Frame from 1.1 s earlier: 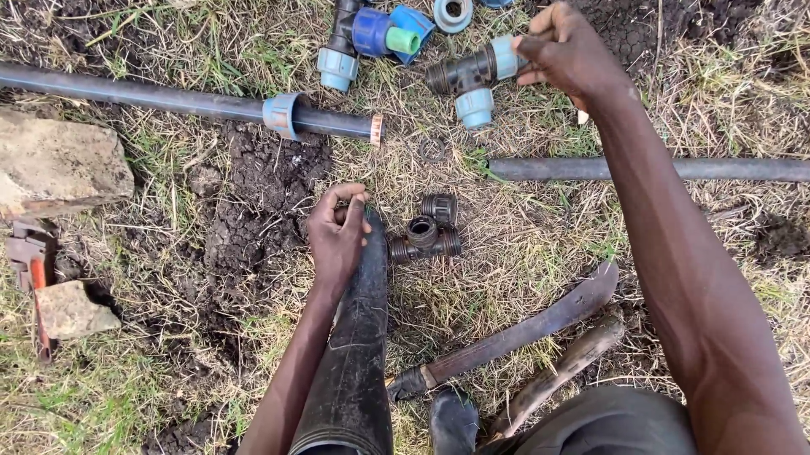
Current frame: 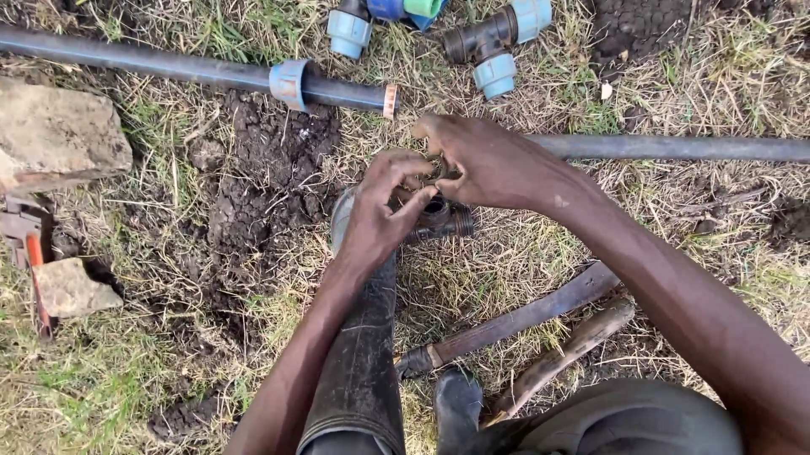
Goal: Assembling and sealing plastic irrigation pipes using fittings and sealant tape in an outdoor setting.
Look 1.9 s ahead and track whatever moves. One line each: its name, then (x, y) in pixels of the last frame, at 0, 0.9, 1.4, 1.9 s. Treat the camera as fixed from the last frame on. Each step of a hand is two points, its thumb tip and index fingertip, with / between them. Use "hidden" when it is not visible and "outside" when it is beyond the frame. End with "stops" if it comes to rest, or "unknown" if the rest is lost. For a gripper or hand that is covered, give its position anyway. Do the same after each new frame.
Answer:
black threaded tee fitting: (439, 220) (437, 230) (444, 249) (428, 242)
small black rubber sealing ring: (433, 168) (426, 209) (428, 223) hidden
left hand: (428, 188)/(425, 160) (416, 221)/(420, 211) (417, 230)/(420, 224) (407, 199)/(405, 207)
right hand: (451, 192)/(428, 144) (454, 244)/(442, 209) (445, 268)/(436, 231) (437, 261)/(438, 231)

